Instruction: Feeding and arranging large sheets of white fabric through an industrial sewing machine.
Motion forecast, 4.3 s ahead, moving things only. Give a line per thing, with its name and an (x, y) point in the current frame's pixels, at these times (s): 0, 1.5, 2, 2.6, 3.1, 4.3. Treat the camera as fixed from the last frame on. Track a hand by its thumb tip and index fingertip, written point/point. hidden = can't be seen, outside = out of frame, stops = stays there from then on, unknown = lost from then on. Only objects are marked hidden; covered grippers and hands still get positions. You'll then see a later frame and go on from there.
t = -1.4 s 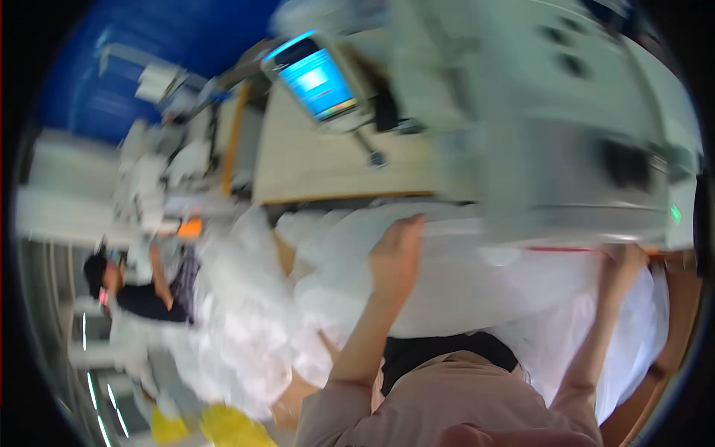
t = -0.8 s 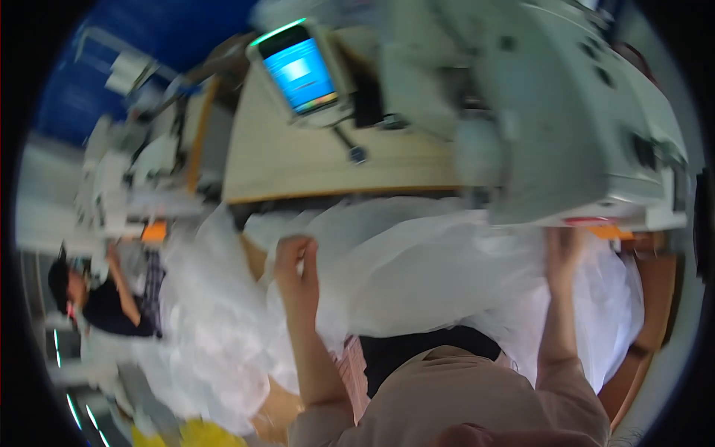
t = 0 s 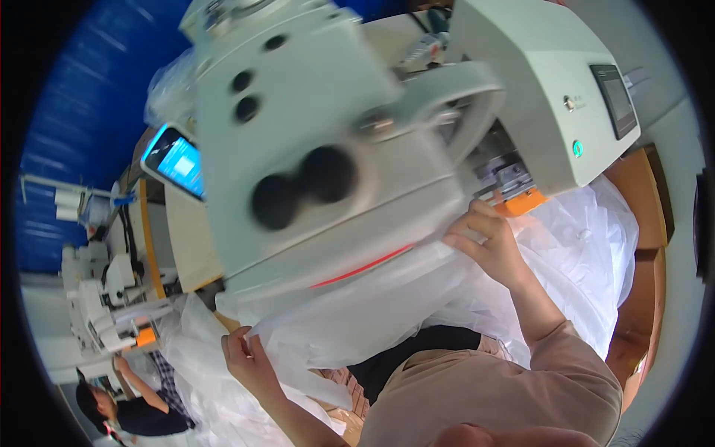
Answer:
white fabric sheet: (357, 307) (351, 306) (347, 306) (422, 280) (350, 304) (386, 286)
left hand: (251, 340)/(248, 334) (257, 304)/(250, 295) (227, 334)/(223, 323) (292, 293)/(299, 285) (298, 277)/(293, 268) (267, 402)/(262, 415)
right hand: (456, 236)/(456, 221) (443, 207)/(441, 189) (432, 221)/(425, 205) (527, 210)/(532, 202) (527, 192)/(539, 182) (547, 226)/(543, 212)

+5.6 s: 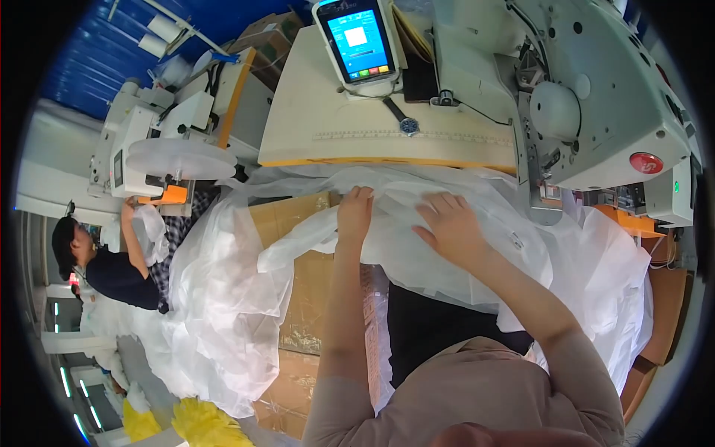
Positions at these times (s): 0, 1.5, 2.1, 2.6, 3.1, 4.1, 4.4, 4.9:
white fabric sheet: (419, 235) (493, 246) (519, 258) (503, 257) (485, 281) (481, 282) (476, 271) (443, 255)
left hand: (369, 203)/(366, 187) (453, 292)/(463, 263) (498, 271)/(499, 247) (431, 202)/(436, 187) (418, 205)/(429, 185) (413, 205)/(419, 202) (398, 202)/(394, 200) (392, 315)/(382, 305)
right hand: (432, 230)/(432, 213) (526, 318)/(495, 304) (591, 298)/(541, 301) (560, 217)/(573, 199) (569, 205)/(577, 191) (565, 215)/(572, 197) (564, 203)/(571, 187) (574, 197)/(582, 179)

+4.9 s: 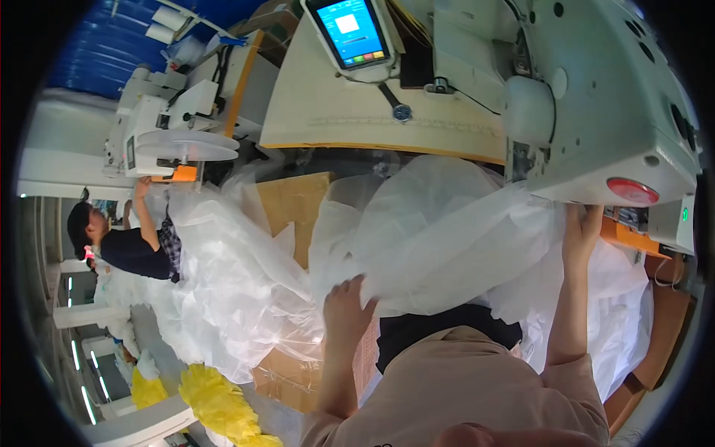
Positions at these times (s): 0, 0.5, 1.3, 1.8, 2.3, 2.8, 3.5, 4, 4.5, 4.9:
white fabric sheet: (425, 246) (461, 239) (522, 259) (479, 252) (454, 248) (507, 252) (483, 252) (435, 250) (445, 244) (510, 257)
left hand: (376, 298)/(368, 287) (330, 242)/(334, 224) (434, 191)/(438, 190) (411, 212)/(408, 205) (367, 222)/(367, 216) (374, 196)/(384, 183) (440, 188)/(435, 179) (378, 235)/(372, 232) (330, 248)/(335, 235) (348, 202)/(354, 191)
right hand: (571, 200)/(582, 181) (559, 211)/(572, 192) (631, 230)/(636, 227) (582, 218)/(588, 209) (592, 214)/(598, 197) (582, 244)/(586, 233) (625, 229)/(630, 221) (583, 193)/(587, 186) (564, 202)/(575, 180) (583, 225)/(584, 219)

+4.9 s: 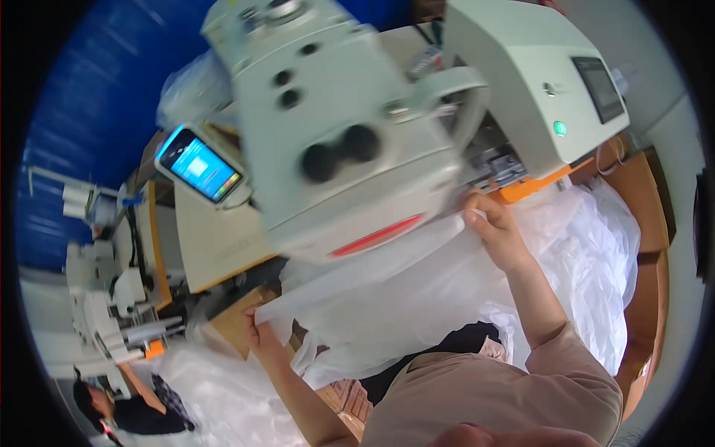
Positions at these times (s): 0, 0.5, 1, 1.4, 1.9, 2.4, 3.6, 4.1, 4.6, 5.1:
white fabric sheet: (402, 296) (419, 290) (366, 301) (366, 289) (530, 260) (449, 306) hidden hidden hidden hidden
white fabric sheet: hidden hidden hidden (258, 375) (305, 333) (320, 324) (371, 308) (319, 317) (338, 307) (374, 302)
left hand: (265, 318)/(264, 308) (300, 289)/(304, 284) (281, 348)/(277, 350) (293, 369)/(286, 366) (409, 320)/(398, 300) (312, 349)/(310, 346) (334, 267)/(328, 260) (338, 298)/(335, 298) (276, 336)/(268, 322) (277, 322)/(275, 302)
right hand: (460, 222)/(460, 214) (513, 207)/(517, 202) (458, 261)/(454, 216) (449, 266)/(444, 233) (577, 237)/(567, 217) (344, 343)/(326, 329) (438, 221)/(439, 229) (438, 194)/(445, 169) (449, 209)/(455, 179) (486, 224)/(487, 208)

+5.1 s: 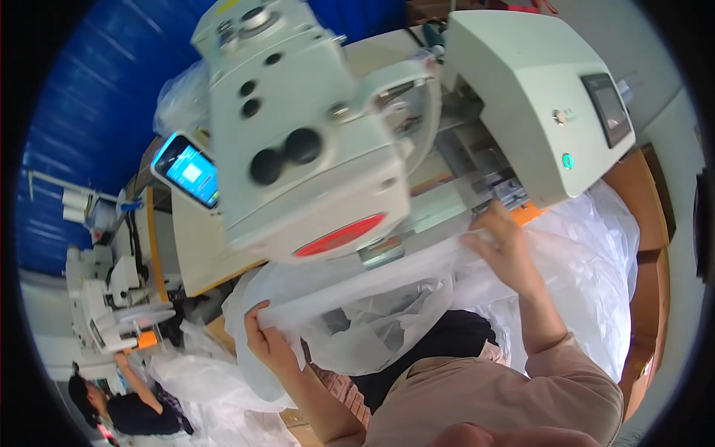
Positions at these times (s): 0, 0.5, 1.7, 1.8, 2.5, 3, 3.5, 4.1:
white fabric sheet: (363, 307) (360, 304) (324, 312) (333, 308) (380, 295) (320, 324) (329, 314) (365, 298)
left hand: (269, 325)/(267, 306) (295, 275)/(291, 265) (240, 343)/(233, 330) (236, 336)/(232, 322) (293, 287)/(293, 281) (321, 300)/(311, 304) (289, 326)/(284, 321) (265, 309)/(265, 300)
right hand: (477, 228)/(478, 213) (502, 189)/(503, 181) (421, 224)/(418, 202) (425, 220)/(427, 208) (501, 202)/(504, 197) (464, 203)/(467, 187) (454, 200)/(454, 184) (455, 234)/(452, 218)

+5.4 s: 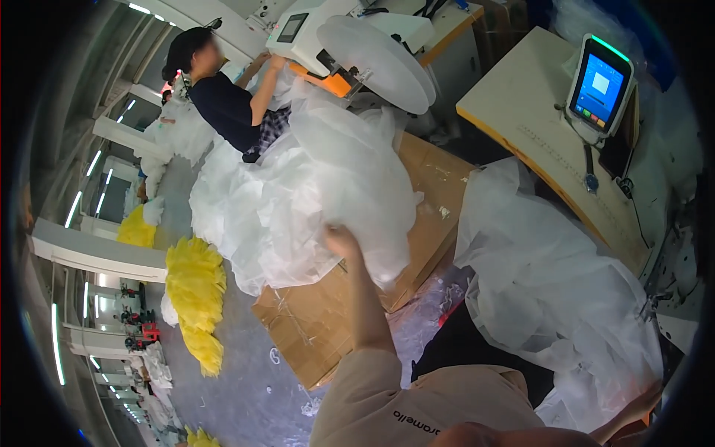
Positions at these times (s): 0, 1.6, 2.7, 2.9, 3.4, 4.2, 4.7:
white fabric sheet: (559, 291) (624, 417) (624, 417) (624, 417) (624, 417) (624, 417) hidden
white fabric sheet: (357, 212) (497, 219) (587, 317) (581, 316) (585, 299) (602, 318) (594, 335)
left hand: (340, 224)/(336, 223) (482, 317)/(490, 298) (601, 278)/(604, 276) (602, 269)/(605, 269) (594, 258)/(599, 255) (562, 223)/(578, 218) (594, 255)/(598, 254)
right hand: (656, 387)/(660, 382) (512, 316)/(519, 259) (646, 330)/(646, 331) (641, 332)/(642, 333) unknown

